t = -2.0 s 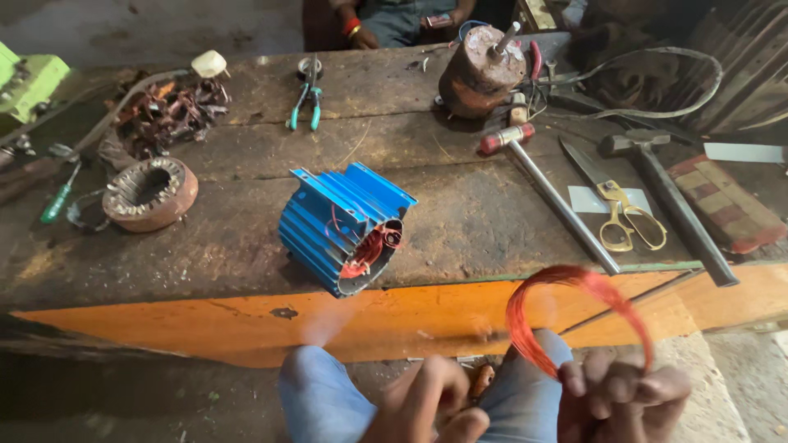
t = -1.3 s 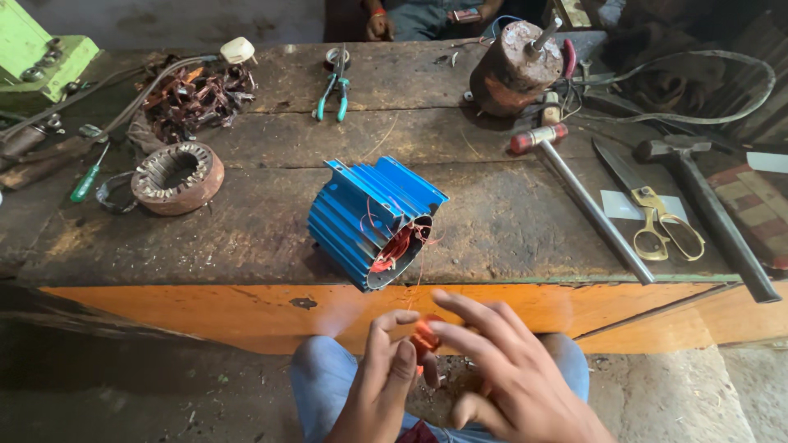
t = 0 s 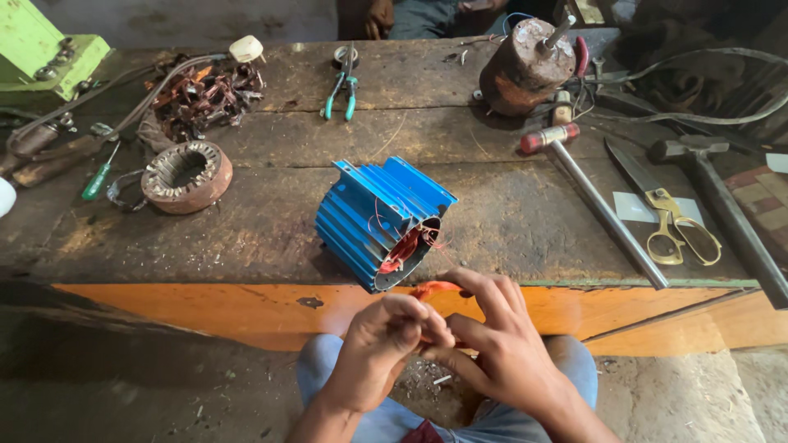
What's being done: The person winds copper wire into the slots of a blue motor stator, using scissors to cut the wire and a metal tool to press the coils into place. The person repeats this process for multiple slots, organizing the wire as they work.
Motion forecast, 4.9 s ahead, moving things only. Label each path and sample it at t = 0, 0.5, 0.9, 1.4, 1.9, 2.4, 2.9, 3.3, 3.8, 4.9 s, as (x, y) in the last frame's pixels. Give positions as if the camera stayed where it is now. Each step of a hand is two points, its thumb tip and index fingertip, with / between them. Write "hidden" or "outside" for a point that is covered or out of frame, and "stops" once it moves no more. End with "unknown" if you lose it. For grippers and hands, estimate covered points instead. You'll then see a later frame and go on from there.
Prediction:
copper wire coil: (436, 299) (441, 295) (429, 289) (422, 247) (420, 237) hidden hidden hidden (426, 254) (419, 238)
blue finned motor stator: (383, 224) (383, 224) (383, 224) (383, 224) (397, 218) (400, 221) (392, 218) (393, 217) (393, 217) (388, 213)
left hand: (413, 324)/(424, 316) (443, 326)/(455, 292) (434, 304)/(462, 268) (348, 301)/(363, 297) (371, 216)/(394, 200) (376, 198)/(394, 193) (378, 217)/(396, 184) (378, 203)/(389, 195) (378, 215)/(388, 199) (372, 211)/(387, 185)
right hand: (436, 357)/(446, 327) (445, 345)/(447, 320) (440, 325)/(455, 314) (433, 284)/(450, 283) (417, 260)/(429, 256) (419, 258)/(429, 253) (413, 258)/(427, 257) (445, 276)/(410, 244) (442, 286)/(413, 253) (421, 283)/(406, 253)

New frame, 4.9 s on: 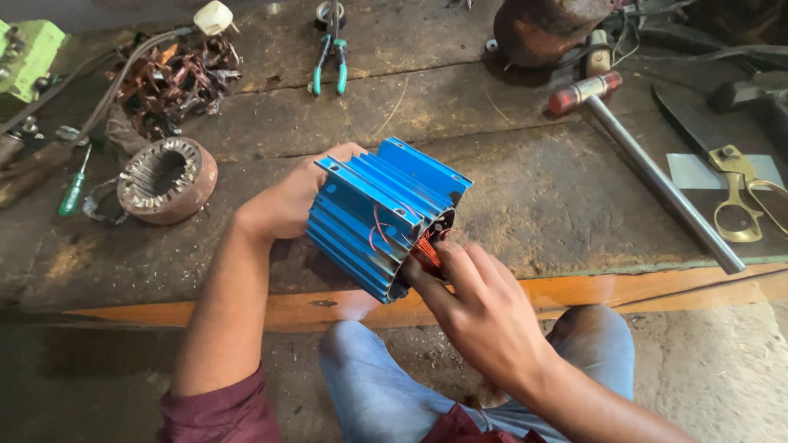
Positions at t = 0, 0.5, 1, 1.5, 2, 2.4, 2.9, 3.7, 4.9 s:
blue finned motor stator: (385, 218) (392, 220) (395, 220) (391, 221) (389, 223) (384, 226) (381, 223) (400, 258) (400, 258)
brass-handled scissors: (731, 162) (731, 162) (731, 162) (731, 162) (731, 162) (731, 162) (731, 162) (731, 162) (633, 368)
white insulation paper strip: (721, 171) (721, 171) (721, 171) (721, 171) (721, 171) (721, 171) (721, 171) (721, 171) (703, 189)
left hand: (367, 209)/(382, 175) (360, 216)/(376, 180) (357, 217)/(373, 200) (355, 214)/(371, 192) (354, 216)/(371, 188) (356, 215)/(374, 187) (352, 221)/(373, 188) (377, 216)/(365, 198) (649, 215)/(648, 197)
right hand: (433, 294)/(412, 262) (434, 293)/(414, 261) (439, 297)/(425, 271) (435, 294)/(418, 260) (427, 288)/(415, 261) (444, 302)/(414, 256) (457, 299)/(417, 259) (777, 259)/(774, 229) (612, 406)/(615, 388)

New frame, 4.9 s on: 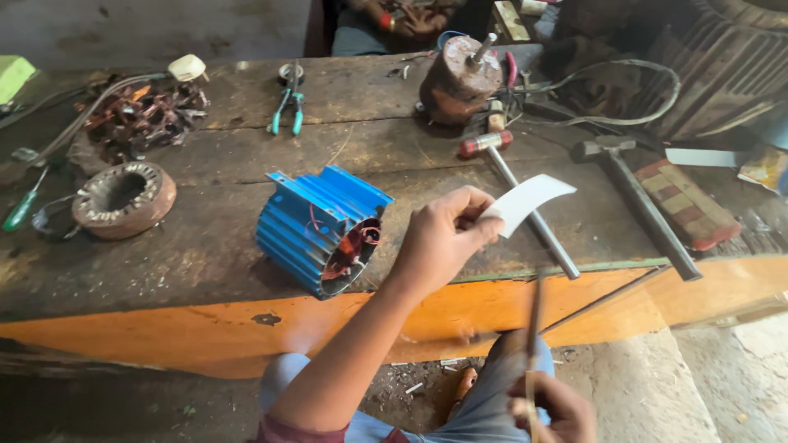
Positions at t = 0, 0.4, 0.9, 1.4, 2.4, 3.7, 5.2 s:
blue finned motor stator: (323, 230) (323, 230) (323, 230) (323, 230) (323, 230) (289, 237) (313, 222)
brass-handled scissors: (531, 369) (489, 320) (488, 312) (497, 296) (494, 222) (476, 213) (476, 213)
white insulation paper strip: (527, 201) (522, 243) (502, 236) (504, 201) stops
left hand: (501, 222)/(500, 210) (475, 242)/(468, 233) (459, 238)/(455, 233) (439, 228)/(432, 224) (438, 259)/(439, 252) (251, 216)/(244, 188) (290, 226)/(306, 217)
right hand: (513, 401)/(519, 390) (479, 366)/(475, 362) (476, 363)/(485, 368) (494, 342)/(515, 353) (511, 247)/(524, 244) (344, 285)/(332, 275) (357, 282)/(331, 260)

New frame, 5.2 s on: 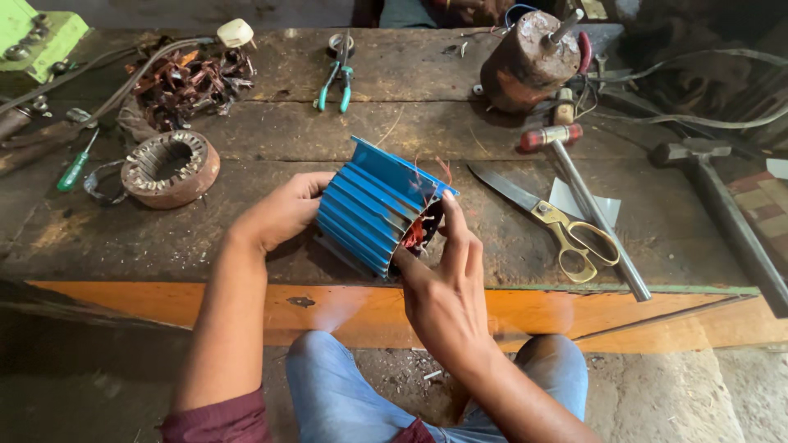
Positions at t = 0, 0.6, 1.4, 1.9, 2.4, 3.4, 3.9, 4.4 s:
blue finned motor stator: (383, 207) (383, 211) (406, 194) (427, 218) (407, 197) (412, 211) (407, 223) (403, 224)
left hand: (347, 205)/(363, 198) (349, 205)/(366, 196) (412, 241)/(400, 157) (466, 218)/(469, 171) (376, 154)/(391, 127) (404, 194)/(405, 195) (391, 211)/(399, 205) (394, 208)/(407, 197)
right hand: (417, 272)/(393, 247) (417, 275)/(402, 247) (500, 209)/(503, 195) (512, 212)/(517, 197) (459, 284)/(470, 234) (419, 273)/(428, 242) (434, 275)/(438, 246) (431, 271)/(434, 252)

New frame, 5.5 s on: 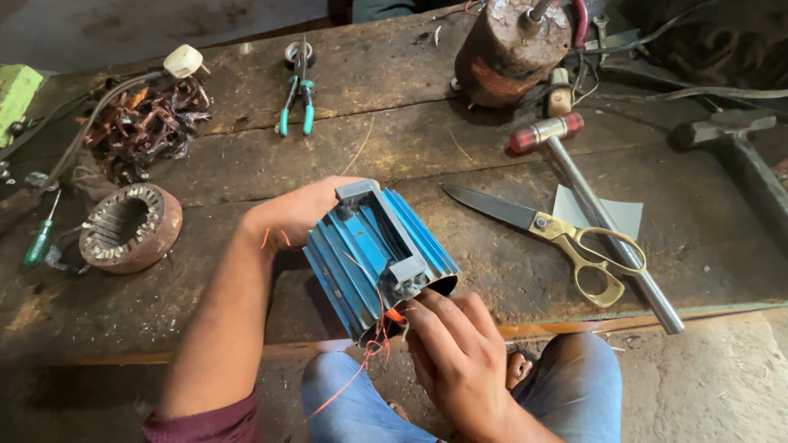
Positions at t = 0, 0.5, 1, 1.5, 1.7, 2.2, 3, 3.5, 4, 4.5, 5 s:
blue finned motor stator: (379, 260) (380, 258) (372, 266) (370, 265) (372, 262) (369, 259) (369, 267) (365, 271) (372, 264) (374, 260) (375, 257)
left hand: (374, 235)/(382, 218) (369, 240)/(384, 216) (368, 245)/(389, 218) (367, 238)/(387, 217) (365, 239)/(384, 215) (362, 233)/(382, 215) (357, 240)/(375, 225) (362, 232)/(377, 215) stops
right hand: (414, 327)/(409, 300) (417, 326)/(407, 299) (415, 329)/(406, 304) (421, 321)/(408, 298) (417, 318)/(407, 290) (424, 312)/(418, 288) (419, 306)/(425, 280) (412, 314)/(406, 292) (419, 309)/(406, 293) (409, 316)/(415, 298) (414, 314)/(393, 292)

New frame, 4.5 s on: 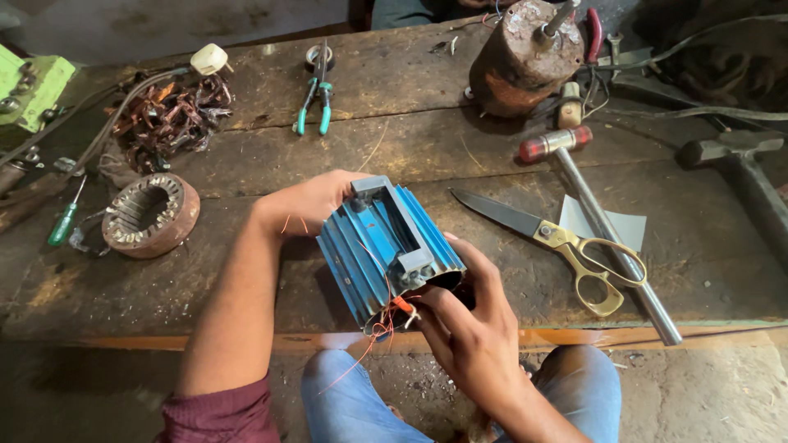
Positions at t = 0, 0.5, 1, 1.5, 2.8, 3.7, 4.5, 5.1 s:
brass-handled scissors: (554, 235) (554, 235) (554, 235) (554, 235) (554, 235) (557, 242) (557, 406) (552, 397)
white insulation paper strip: (602, 225) (602, 225) (602, 225) (602, 225) (602, 225) (602, 225) (579, 277) (593, 310)
left hand: (377, 233)/(394, 214) (381, 230)/(395, 214) (382, 228)/(395, 213) (381, 230)/(393, 215) (378, 223)/(377, 216) outside (556, 333)/(559, 306) (547, 329)/(543, 302)
right hand: (418, 311)/(425, 294) (423, 310)/(404, 287) (423, 304)/(411, 284) (420, 300)/(417, 283) (398, 318)/(426, 298) (565, 327)/(571, 299) (553, 417)/(556, 405) outside/(534, 437)

